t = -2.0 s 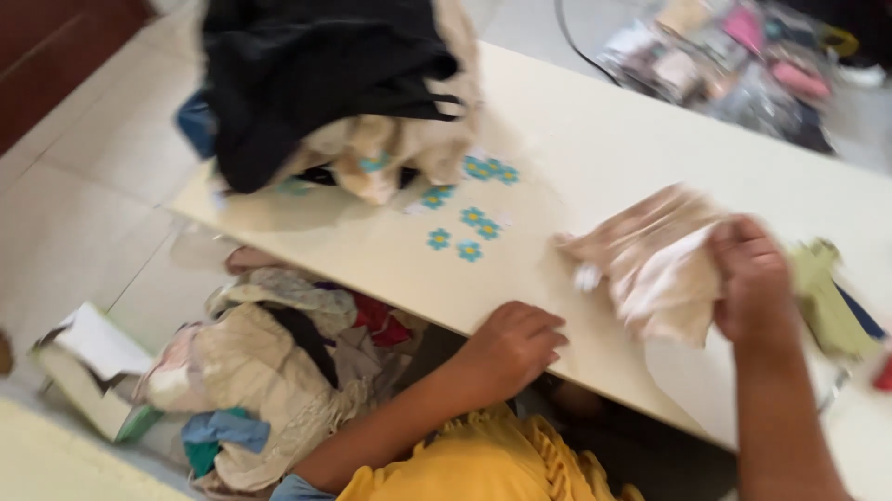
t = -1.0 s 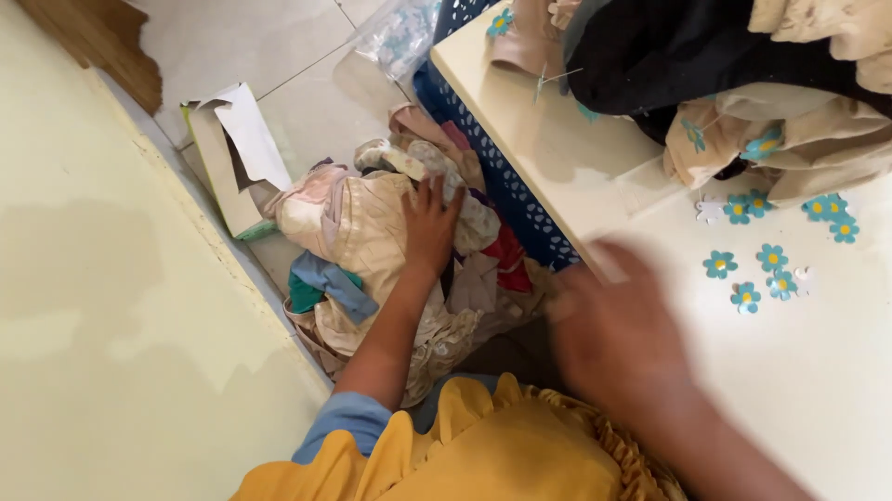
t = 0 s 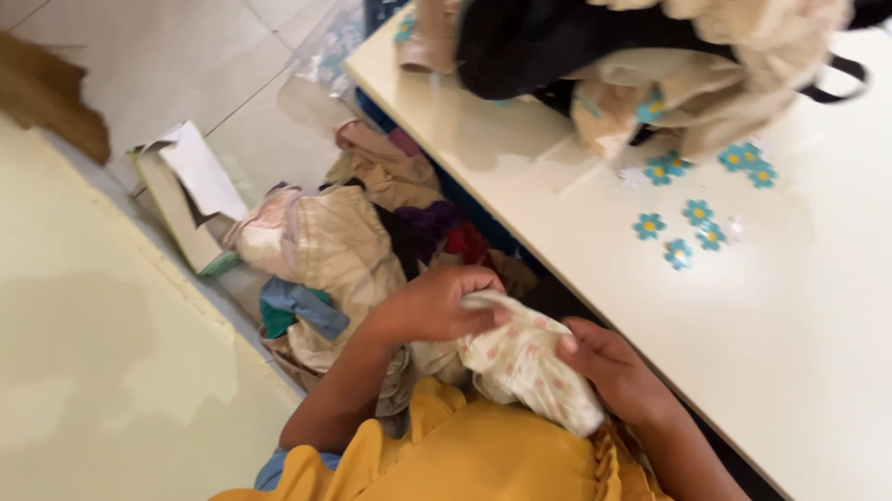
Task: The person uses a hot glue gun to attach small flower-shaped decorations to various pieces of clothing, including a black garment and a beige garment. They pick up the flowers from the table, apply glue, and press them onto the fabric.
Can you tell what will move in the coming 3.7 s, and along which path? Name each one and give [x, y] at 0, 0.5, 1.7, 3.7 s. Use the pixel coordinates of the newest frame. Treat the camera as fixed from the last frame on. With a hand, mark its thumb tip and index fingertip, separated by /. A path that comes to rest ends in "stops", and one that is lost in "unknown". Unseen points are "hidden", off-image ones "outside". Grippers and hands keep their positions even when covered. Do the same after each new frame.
white underwear with pink floral print: [532, 362] [805, 366] [890, 369] hidden
left hand: [498, 320]/[494, 310] [727, 319]/[743, 277] [804, 302]/[799, 307] [388, 108]/[354, 57]
right hand: [570, 341]/[551, 333] outside [706, 395]/[799, 358] unknown

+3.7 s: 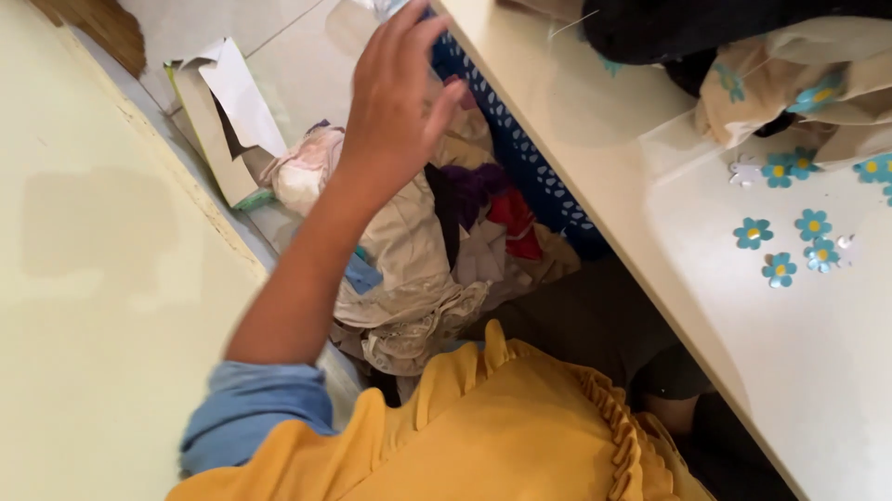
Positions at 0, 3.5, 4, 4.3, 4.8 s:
beige lace-trimmed underwear: [404, 244] [568, 339] outside hidden outside
left hand: [465, 88]/[440, 25] [561, 349]/[561, 311] outside unknown

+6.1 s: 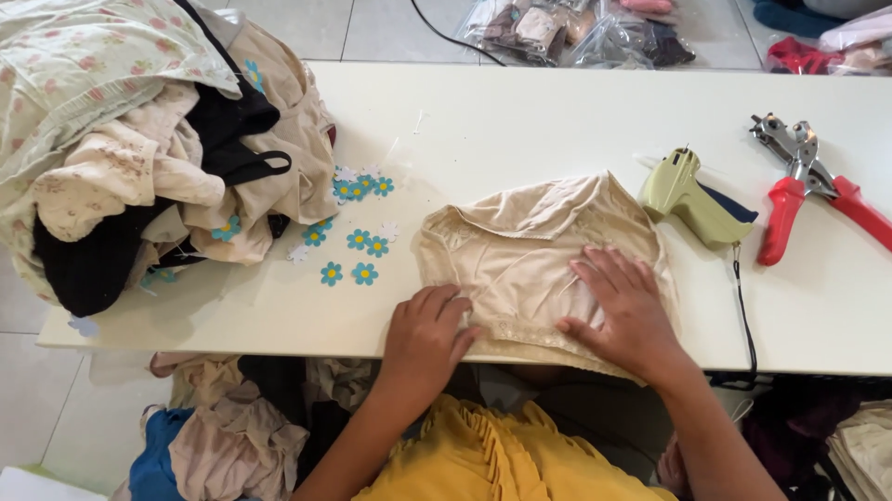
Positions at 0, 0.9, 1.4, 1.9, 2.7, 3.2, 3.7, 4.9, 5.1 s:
beige lace-trimmed underwear: [546, 271] [560, 271] [565, 286] [544, 315] [567, 295] [531, 304] [582, 271] [586, 290] [591, 288]
olive green tagging gun: [690, 198] [690, 198] [690, 198] [690, 198] [671, 180] [644, 264] [571, 317] [547, 325] [545, 320]
left hand: [480, 325]/[468, 301] [450, 334]/[441, 322] [455, 335]/[450, 309] [453, 292]/[460, 279] [486, 284]/[484, 277] [488, 279]/[488, 281] [481, 280]/[488, 278] [481, 293]/[478, 279] [478, 294]/[462, 275]
right hand: [554, 328]/[572, 264] [520, 329]/[521, 317] [542, 333]/[538, 335] [566, 272]/[564, 262] [670, 211]/[695, 173] [673, 299]/[605, 250] [580, 350]/[545, 296] [542, 360]/[521, 316] [536, 352]/[515, 302]

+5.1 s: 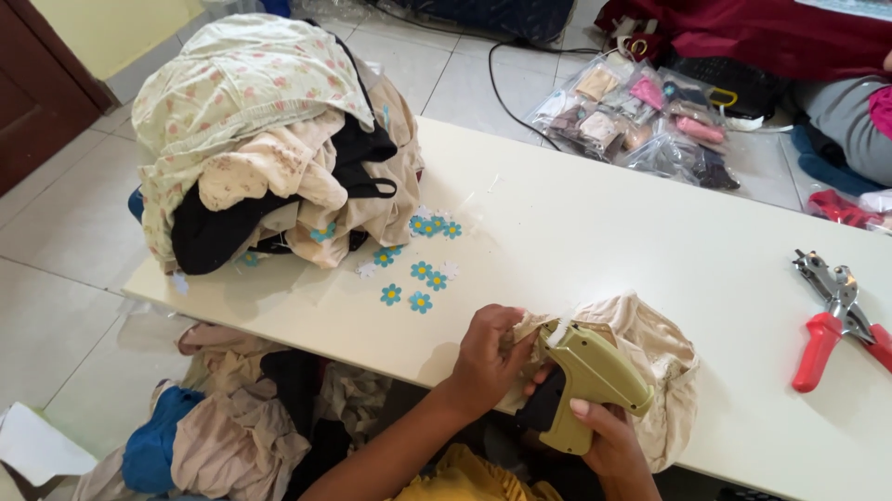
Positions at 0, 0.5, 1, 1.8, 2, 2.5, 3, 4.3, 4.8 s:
olive green tagging gun: [591, 379] [580, 362] [605, 369] [568, 374] [568, 376] [566, 377] [556, 372] stops
left hand: [529, 339]/[520, 318] [523, 330]/[523, 310] [543, 348]/[544, 315] [407, 312]/[411, 293] [416, 314]/[415, 292] [440, 286]/[437, 272] [437, 280]/[432, 279] [431, 274]/[433, 267] [435, 275]/[434, 262]
right hand: [574, 408]/[561, 356] [557, 387]/[561, 353] [567, 377]/[590, 332] [569, 364]/[589, 330] [571, 364]/[591, 333] [579, 368]/[589, 338] [572, 364]/[577, 329] [581, 362]/[587, 333] [578, 364]/[585, 335]

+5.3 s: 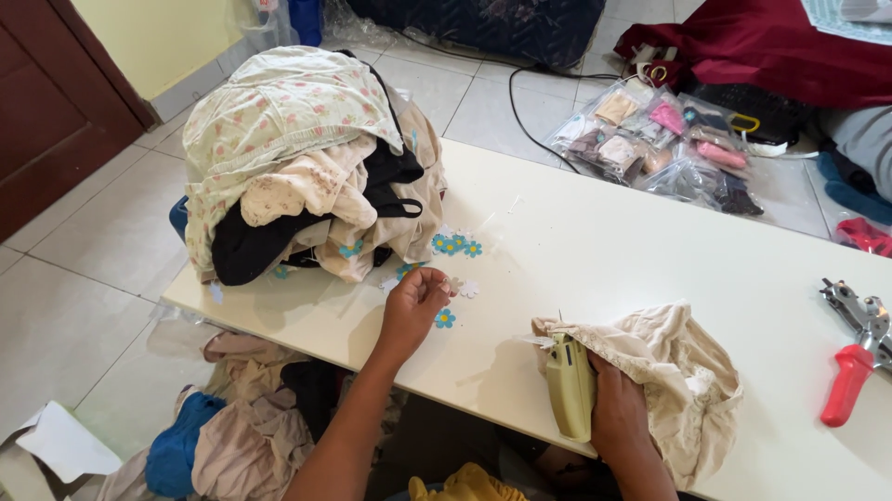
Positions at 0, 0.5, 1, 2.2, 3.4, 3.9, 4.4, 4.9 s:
beige lace-trimmed underwear: [669, 373] [670, 370] [670, 366] [670, 365] [677, 378] [674, 372] [611, 352] [638, 371]
olive green tagging gun: [570, 385] [572, 382] [606, 359] [602, 356] [616, 369] [622, 371] [722, 400] [744, 313]
small blue flower tag: [452, 285] [461, 274] [545, 280] [554, 304] hidden hidden hidden hidden
left hand: [446, 290]/[446, 283] [460, 281]/[462, 268] [539, 288]/[540, 277] [553, 318]/[555, 301] [566, 323]/[571, 311] [540, 306]/[547, 286] [517, 294]/[520, 280] [518, 300]/[512, 290]
right hand: [589, 381]/[592, 350] [584, 377]/[594, 348] [573, 373]/[576, 333] [573, 381]/[586, 347] [575, 374]/[577, 351] [585, 383]/[578, 358] [671, 407]/[681, 351] [722, 346]/[774, 315]

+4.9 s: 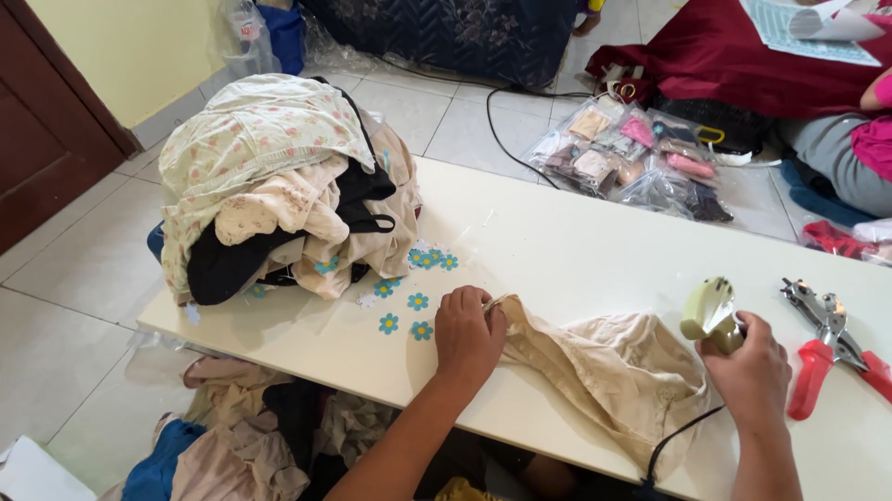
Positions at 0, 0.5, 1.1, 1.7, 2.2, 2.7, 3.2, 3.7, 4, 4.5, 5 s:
beige lace-trimmed underwear: [613, 373] [622, 376] [529, 336] [335, 84] hidden hidden hidden hidden [275, 126] stops
olive green tagging gun: [714, 315] [708, 324] [725, 330] [727, 329] hidden hidden hidden hidden [711, 341] stops
white garment with colorful specks: hidden hidden hidden hidden hidden [356, 406] [356, 406] [360, 457] [354, 463] [502, 379] [555, 384]
left hand: [496, 309]/[489, 299] [547, 361]/[546, 319] [497, 313]/[499, 299] [288, 72]/[262, 41] [182, 236]/[170, 220] [319, 424]/[293, 412] [344, 405]/[340, 393] [357, 446]/[363, 445] [348, 433]/[361, 431] [451, 354]/[458, 340] [494, 328]/[471, 302]
right hand: [695, 347]/[741, 315] [702, 347]/[742, 332] [721, 352]/[755, 342] [721, 353]/[756, 344] unknown

